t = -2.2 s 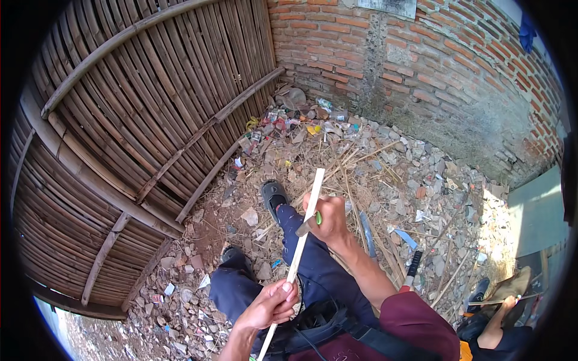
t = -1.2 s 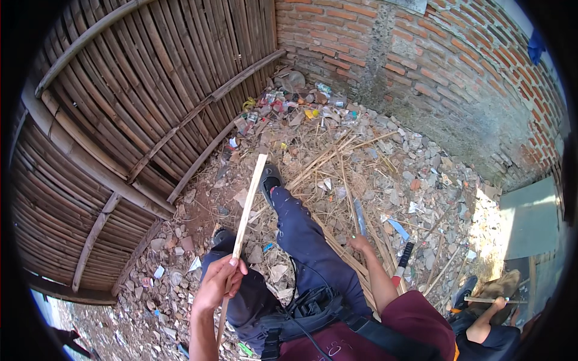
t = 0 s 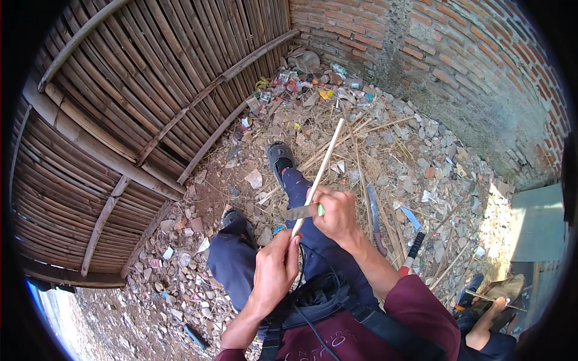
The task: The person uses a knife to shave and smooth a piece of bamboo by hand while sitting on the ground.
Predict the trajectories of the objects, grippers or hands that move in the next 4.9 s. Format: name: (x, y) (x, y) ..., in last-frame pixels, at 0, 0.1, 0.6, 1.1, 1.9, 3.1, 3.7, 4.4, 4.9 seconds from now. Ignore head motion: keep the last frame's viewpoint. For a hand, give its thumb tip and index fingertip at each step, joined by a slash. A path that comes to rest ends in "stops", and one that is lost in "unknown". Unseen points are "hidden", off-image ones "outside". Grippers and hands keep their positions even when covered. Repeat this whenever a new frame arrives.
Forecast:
green-handled knife: (307, 211) (306, 211) (312, 204) (371, 139) (310, 204) (325, 185) (320, 189) (347, 177) (319, 205)
pale shaved bamboo strip: (297, 230) (297, 228) (303, 226) (285, 249) (295, 234) (287, 246) (295, 249) (277, 248) (305, 220)
left hand: (297, 239)/(299, 237) (296, 238)/(298, 233) (302, 241)/(298, 231) (284, 260)/(284, 255) (297, 242)/(305, 253) (289, 252)/(297, 259) (292, 263)/(298, 277) (276, 258)/(286, 266) (303, 232)/(313, 231)
right hand: (313, 203)/(313, 200) (314, 202)/(313, 198) (318, 188)/(318, 185) (365, 135)/(364, 133) (314, 194)/(315, 193) (328, 179)/(326, 180) (326, 173)/(327, 176) (343, 178)/(341, 184) (323, 199)/(325, 199)

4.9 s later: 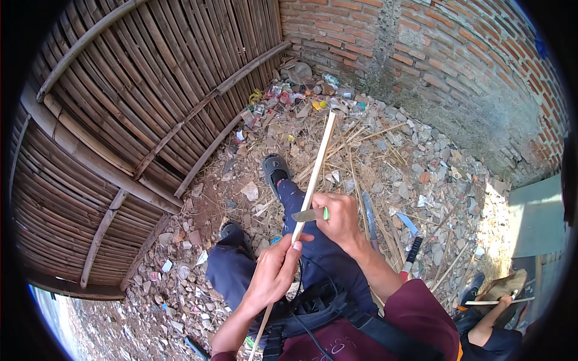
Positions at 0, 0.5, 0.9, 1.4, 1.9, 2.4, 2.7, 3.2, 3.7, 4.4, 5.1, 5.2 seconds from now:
green-handled knife: (313, 215) (310, 222) (307, 208) (347, 161) (287, 225) (296, 233) (297, 230) (327, 161) (346, 168) (289, 237) stops
pale shaved bamboo strip: (299, 230) (302, 235) (294, 231) (273, 251) (276, 237) (287, 240) (289, 240) (282, 258) (259, 256) (278, 252) stops
left hand: (298, 242)/(308, 241) (301, 245)/(301, 231) (293, 243)/(293, 238) (269, 258)/(287, 260) (283, 245)/(276, 243) (292, 249)/(281, 250) (292, 250)/(283, 248) (286, 268)/(278, 265) (253, 262)/(268, 271) (269, 260)/(274, 277) (275, 265)/(282, 280) (275, 265)/(282, 282)
right hand: (317, 210)/(318, 209) (314, 207)/(315, 205) (312, 186)/(314, 192) (341, 162)/(338, 165) (296, 216)/(295, 213) (295, 216)/(298, 216) (296, 211)/(299, 210) (333, 160)/(329, 161) (339, 182)/(338, 189) (290, 223)/(292, 223) (290, 221)/(292, 222) (291, 218)/(292, 218)

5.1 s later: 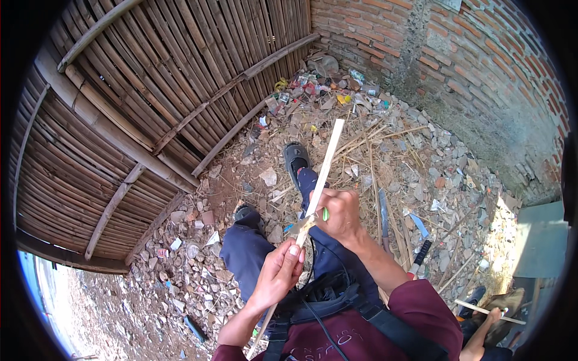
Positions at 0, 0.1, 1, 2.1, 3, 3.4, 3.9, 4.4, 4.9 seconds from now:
green-handled knife: (313, 219) (312, 218) (322, 210) (350, 164) (430, 148) (405, 172) (319, 220) (323, 218) (322, 214)
pale shaved bamboo strip: (303, 235) (302, 234) (303, 245) (281, 247) (321, 230) (297, 151) (353, 151) (357, 146) (354, 144)
left hand: (296, 245)/(301, 262) (297, 246)/(300, 263) (298, 255)/(300, 268) (290, 241)/(291, 237) (241, 284)/(234, 279) (242, 259)/(243, 266) (292, 253)/(291, 259) (294, 258)/(290, 264) (292, 259)/(289, 266)
right hand: (315, 204)/(316, 205) (316, 201)/(317, 201) (324, 194)/(326, 194) (328, 174)/(320, 180) (426, 137)/(412, 140) (391, 167)/(380, 159) (324, 207)/(324, 206) (328, 198)/(327, 188) (328, 189)/(328, 182)

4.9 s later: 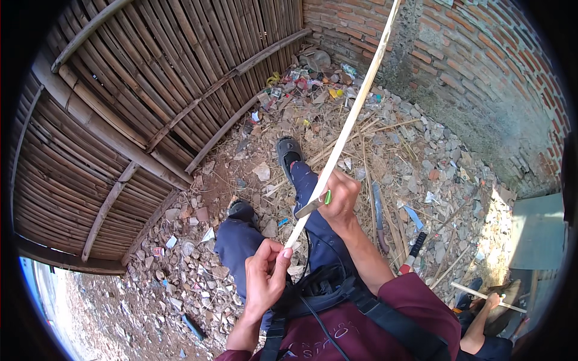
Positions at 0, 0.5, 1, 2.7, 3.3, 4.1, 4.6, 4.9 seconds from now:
green-handled knife: (315, 204) (379, 139) (322, 200) (379, 134) (347, 166) (339, 178) (365, 135) (343, 167)
pale shaved bamboo strip: (345, 134) (357, 163) (349, 137) (353, 169) (347, 156) (346, 161) (342, 168) (339, 166)
left hand: (287, 249)/(283, 257) (287, 269)/(285, 276) (282, 257)/(282, 262) (280, 282)/(275, 288) (285, 275)/(279, 282) (279, 277)/(273, 286) (275, 283)/(268, 291) (272, 280)/(266, 289)
right hand: (320, 179)/(320, 172) (376, 135)/(371, 141) (325, 180)/(323, 177) (370, 134)/(366, 135) (353, 151)/(351, 153) (341, 164)/(343, 165) (364, 136)/(360, 139) (346, 158)/(345, 163)

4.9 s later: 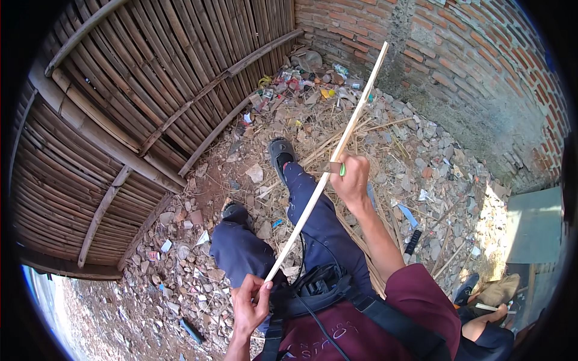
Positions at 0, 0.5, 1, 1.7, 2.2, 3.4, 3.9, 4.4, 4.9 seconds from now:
green-handled knife: (335, 168) (368, 124) (369, 153) (387, 217) (380, 258) (374, 255) (375, 252) (376, 255) (381, 257)
pale shaved bamboo strip: (331, 167) (332, 184) (277, 149) (321, 127) (324, 161) stops
left hand: (268, 283)/(262, 291) (269, 289)/(263, 297) (240, 218)/(234, 222) (288, 136)/(271, 111) (241, 181)/(231, 168) (241, 192)/(234, 190) (235, 194)/(230, 193) (238, 192)/(233, 189) (242, 191)/(235, 187)
right hand: (338, 159)/(338, 164) (367, 130)/(362, 134) (358, 159)/(347, 155) (385, 215)/(381, 215) (375, 261)/(375, 262) (371, 257)/(377, 253) (373, 253)/(376, 252) (375, 255)/(378, 252) (379, 256)/(380, 253)

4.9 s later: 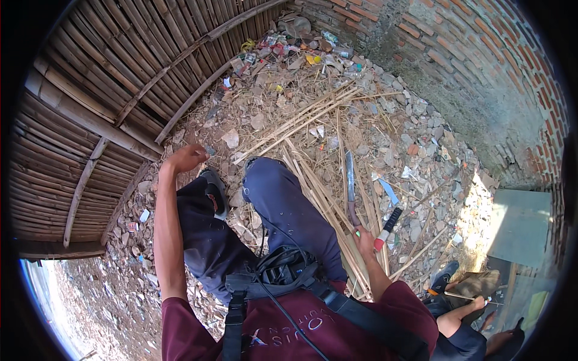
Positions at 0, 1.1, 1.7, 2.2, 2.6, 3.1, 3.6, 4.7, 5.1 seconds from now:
green-handled knife: (358, 233) (340, 221) (339, 225) (345, 221) (336, 215) (333, 215) (346, 206) outside outside
rough bamboo strip with curled splinter: hidden (329, 210) (329, 210) (329, 210) (329, 210) (330, 213) (340, 205) (290, 40) (197, 32)
long rough bamboo strip: (339, 209) (347, 189) stops
left hand: (209, 157)/(204, 153) (209, 158)/(203, 150) (207, 159)/(202, 154) (208, 159)/(204, 153) (206, 161)/(202, 156) (207, 161)/(204, 155) (210, 158)/(205, 152) (250, 121)/(240, 95) (228, 90)/(235, 91)
right hand: (355, 232)/(357, 229) (335, 221)/(339, 217) (333, 227)/(340, 223) (341, 218)/(343, 217) (337, 214)/(341, 211) (332, 215)/(335, 213) (340, 202)/(343, 205) outside outside

